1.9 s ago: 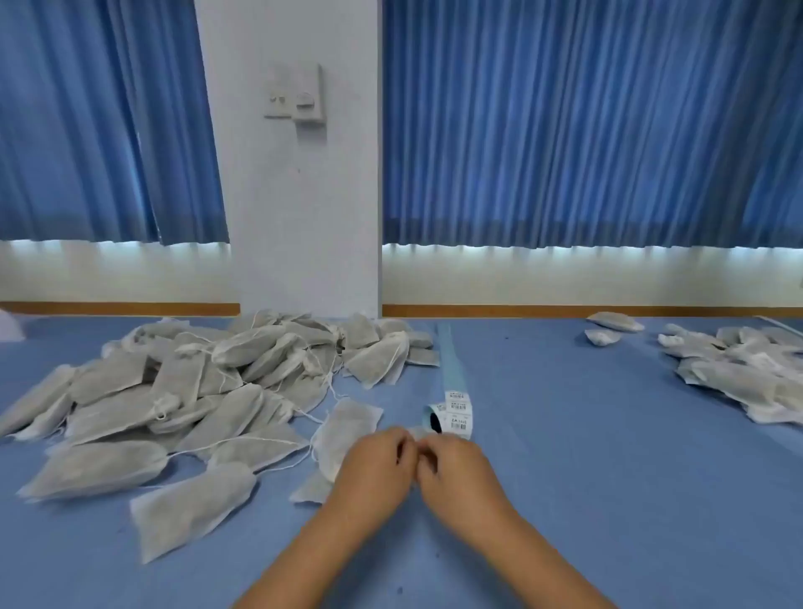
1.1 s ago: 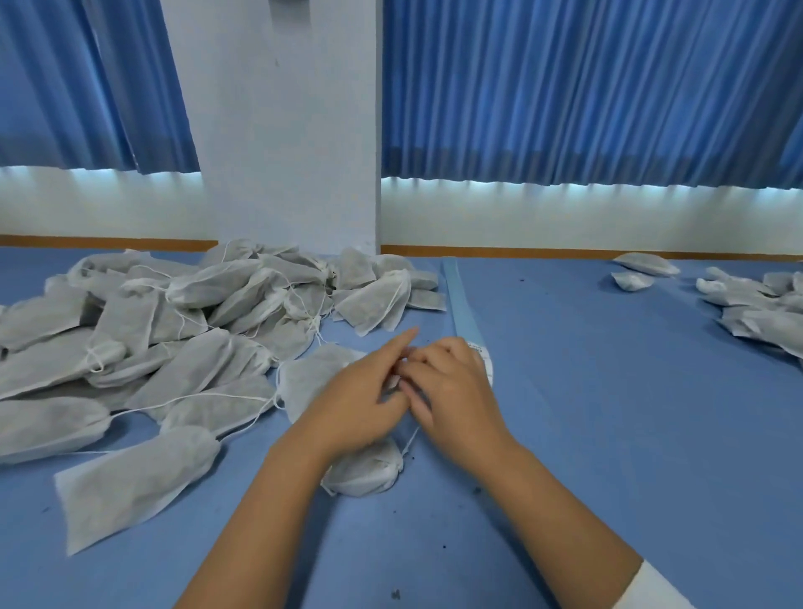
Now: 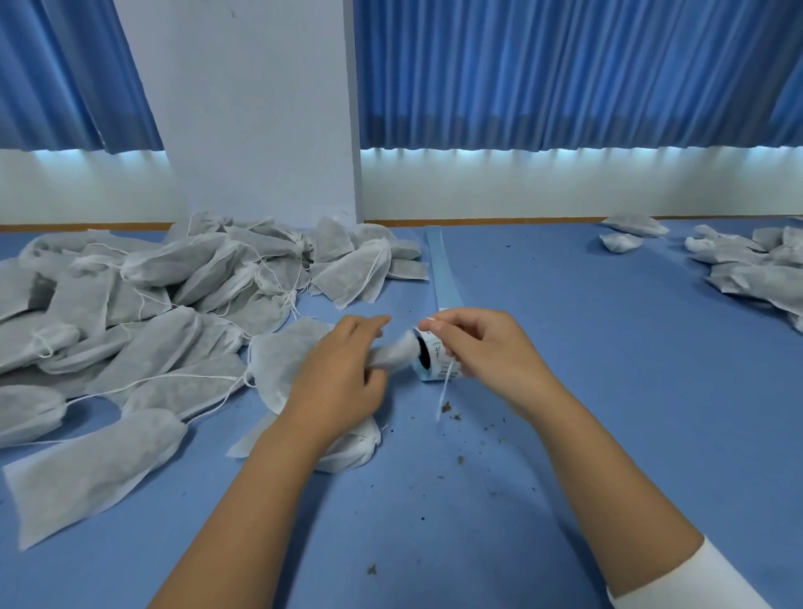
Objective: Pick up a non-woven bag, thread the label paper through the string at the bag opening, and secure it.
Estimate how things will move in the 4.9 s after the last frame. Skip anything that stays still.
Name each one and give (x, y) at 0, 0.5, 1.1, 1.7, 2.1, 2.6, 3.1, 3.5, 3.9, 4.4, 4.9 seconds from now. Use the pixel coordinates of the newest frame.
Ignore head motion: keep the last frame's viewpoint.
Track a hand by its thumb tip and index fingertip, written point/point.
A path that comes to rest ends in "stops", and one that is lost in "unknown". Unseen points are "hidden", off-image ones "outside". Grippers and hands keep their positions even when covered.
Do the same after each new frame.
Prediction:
white non-woven drawstring bag: (391, 353) (399, 382) (390, 359) (402, 386) (405, 387) (405, 386) (411, 389) (417, 389) (415, 386) (415, 387) (424, 392)
left hand: (372, 363)/(388, 312) (423, 333)/(432, 361) (420, 345)/(432, 350) (412, 330)/(427, 349) (414, 334)/(431, 351) (411, 334)/(414, 343) (417, 339)/(421, 353) (423, 338)/(431, 357) (416, 331)/(428, 347) (412, 329)/(422, 341) (412, 345)/(427, 352)
right hand: (430, 322)/(418, 330) (442, 310)/(437, 314) (427, 334)/(421, 341) (427, 330)/(430, 321) (423, 345)/(439, 335) (430, 338)/(441, 335) (438, 349)/(430, 346) (429, 351)/(441, 339) (424, 342)/(428, 339) (426, 334)/(421, 334) (437, 325)/(431, 328)

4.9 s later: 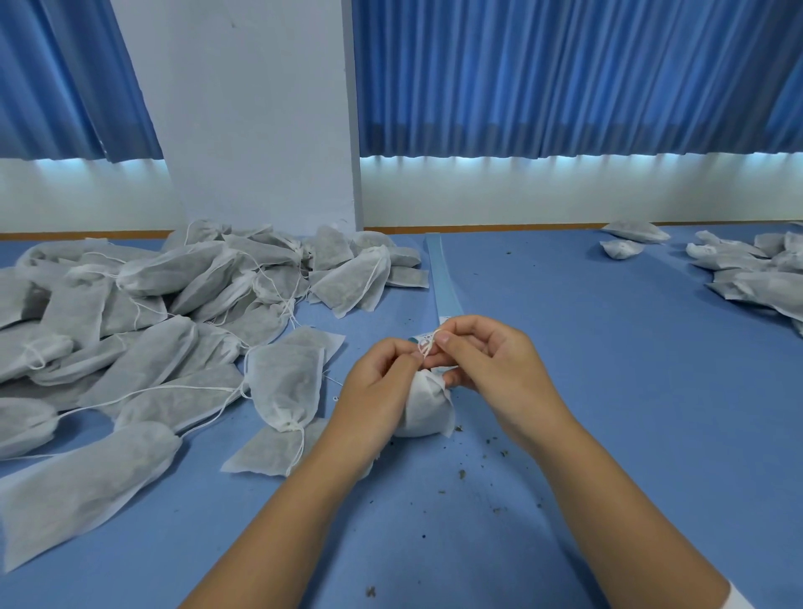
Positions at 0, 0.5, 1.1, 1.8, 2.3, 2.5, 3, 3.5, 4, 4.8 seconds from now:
white non-woven drawstring bag: (424, 404) (432, 422) (440, 438) (416, 381) (393, 371) (394, 366) (380, 356) (395, 369) (398, 373) (421, 386)
roll of barcode labels: (440, 363) (440, 363) (440, 363) (440, 363) (440, 362) (440, 362) (430, 382) (438, 389) (445, 394) (453, 402)
left hand: (412, 355)/(428, 363) (429, 352)/(434, 364) (439, 345)/(439, 353) (413, 341)/(411, 350) (410, 333)/(394, 362) (392, 329)/(389, 351) (363, 313)/(398, 324) (385, 325)/(408, 340) (393, 323)/(415, 340) (413, 344)/(418, 375)
right hand: (437, 334)/(432, 338) (471, 311)/(469, 317) (486, 307)/(481, 313) (484, 295)/(485, 297) (411, 369)/(406, 369) (456, 332)/(447, 325) (429, 396)/(433, 318) (436, 376)/(428, 349) (451, 371)/(445, 353) (449, 368)/(445, 357)

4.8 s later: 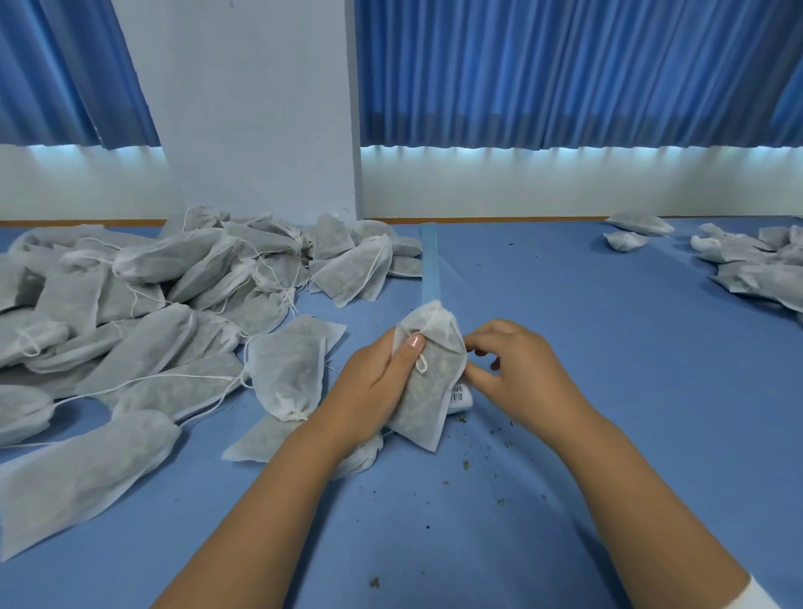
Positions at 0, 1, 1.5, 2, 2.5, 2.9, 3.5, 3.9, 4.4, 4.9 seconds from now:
white non-woven drawstring bag: (425, 375) (421, 377) (425, 381) (422, 380) (424, 382) (426, 383) (417, 368) (442, 379) (435, 358) (437, 369)
roll of barcode labels: (458, 392) (460, 393) (464, 396) (459, 390) (465, 392) (465, 391) (443, 373) stops
white barcode label: hidden hidden hidden hidden hidden hidden (481, 305) (490, 246) (503, 268) (442, 334)
left hand: (417, 333)/(422, 364) (408, 319)/(438, 334) (415, 321)/(442, 337) (411, 320)/(439, 336) (413, 323)/(440, 349) (414, 324)/(440, 349) (402, 312)/(431, 324) (439, 332)/(446, 353) (445, 344)/(432, 346) (463, 349)/(434, 350)
right hand: (453, 358)/(449, 347) (455, 364)/(460, 356) (464, 363)/(468, 362) (457, 354)/(454, 340) (458, 357)/(458, 357) (462, 353)/(464, 355) (500, 305)/(498, 308) (447, 328)/(484, 260) (507, 290)/(515, 280) (456, 327)/(468, 307)

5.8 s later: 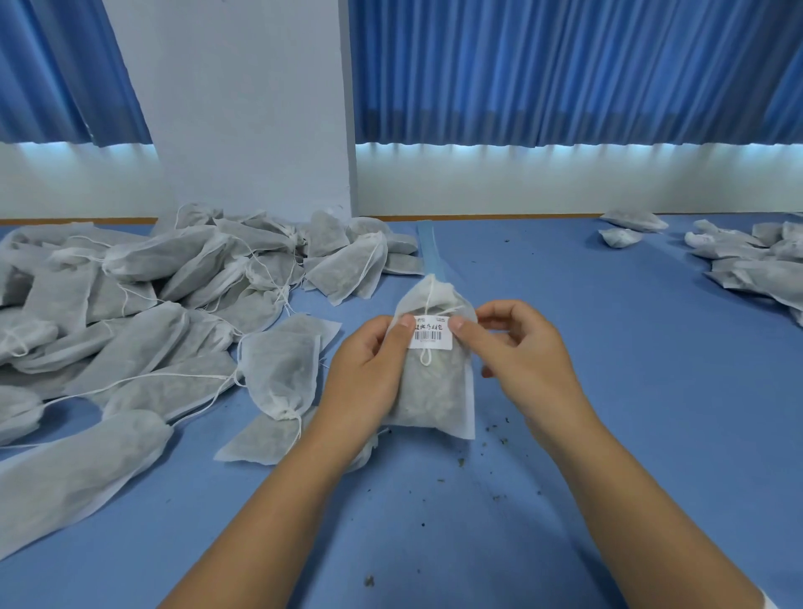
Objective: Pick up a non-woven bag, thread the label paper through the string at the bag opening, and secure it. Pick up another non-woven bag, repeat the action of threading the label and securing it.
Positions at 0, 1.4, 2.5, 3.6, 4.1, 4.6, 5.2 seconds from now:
white non-woven drawstring bag: (433, 362) (645, 277) (657, 289) stops
white non-woven drawstring bag: (279, 367) (256, 357) (356, 319) (391, 377) (396, 390) (399, 387) (404, 392)
left hand: (409, 315)/(426, 339) (337, 354)/(314, 326) (357, 296)/(322, 276) (416, 327)/(438, 332) (428, 356)/(437, 372) (413, 331)/(428, 363) (422, 342)/(437, 361)
right hand: (449, 319)/(468, 312) (476, 321)/(467, 293) (370, 406)/(368, 405) (444, 333)/(438, 332) (447, 335)/(439, 335) (449, 347)/(455, 338) (435, 349)/(445, 347)

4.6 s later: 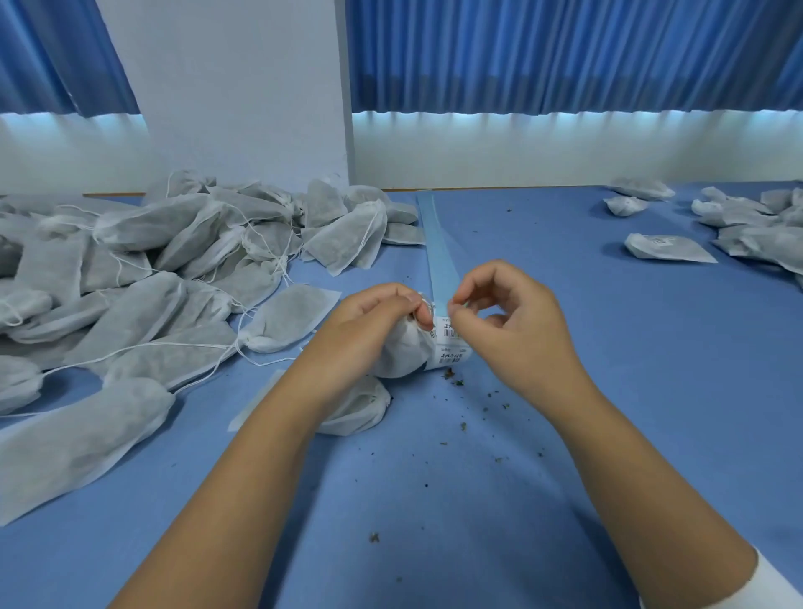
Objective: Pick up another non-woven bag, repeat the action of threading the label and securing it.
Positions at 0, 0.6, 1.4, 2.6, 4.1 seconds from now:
white non-woven drawstring bag: (401, 348) (406, 352) (412, 355) (417, 355) (407, 374)
left hand: (415, 296)/(430, 326) (424, 307)/(440, 325) (425, 310)/(431, 328) (436, 304)/(431, 304) (426, 313)/(431, 330)
right hand: (451, 312)/(458, 301) (438, 313)/(447, 310) (437, 318)/(452, 311) (442, 297)/(439, 298) (473, 281)/(466, 286)

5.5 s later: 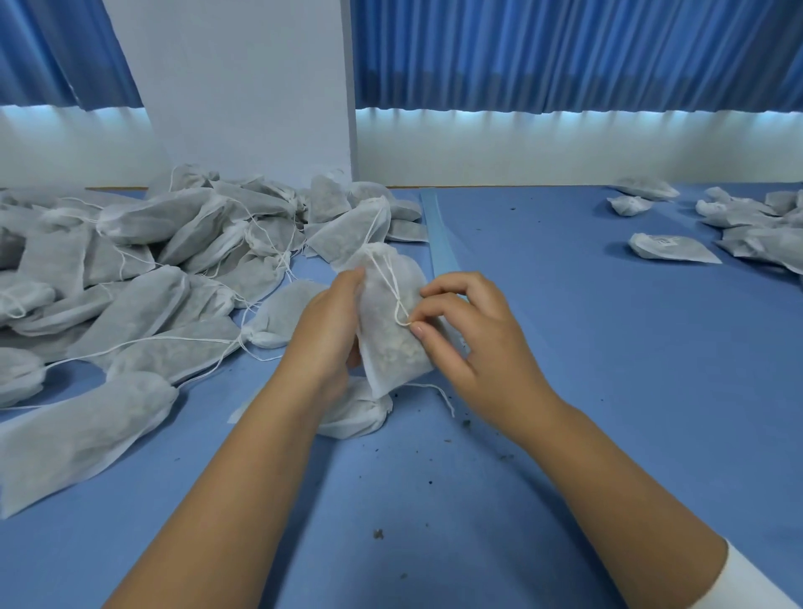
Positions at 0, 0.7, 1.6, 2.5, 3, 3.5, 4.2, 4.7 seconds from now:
left hand: (366, 267)/(390, 286) (381, 294)/(374, 306) (398, 310)/(408, 321) (396, 307)/(406, 301) (397, 309)/(412, 308) (397, 306)/(409, 304) stops
right hand: (418, 321)/(413, 320) (455, 324)/(448, 297) (447, 326)/(442, 295) (456, 319)/(448, 313) (457, 321)/(451, 316) (456, 320)/(450, 308) (455, 322)/(449, 313) (454, 323)/(451, 320)

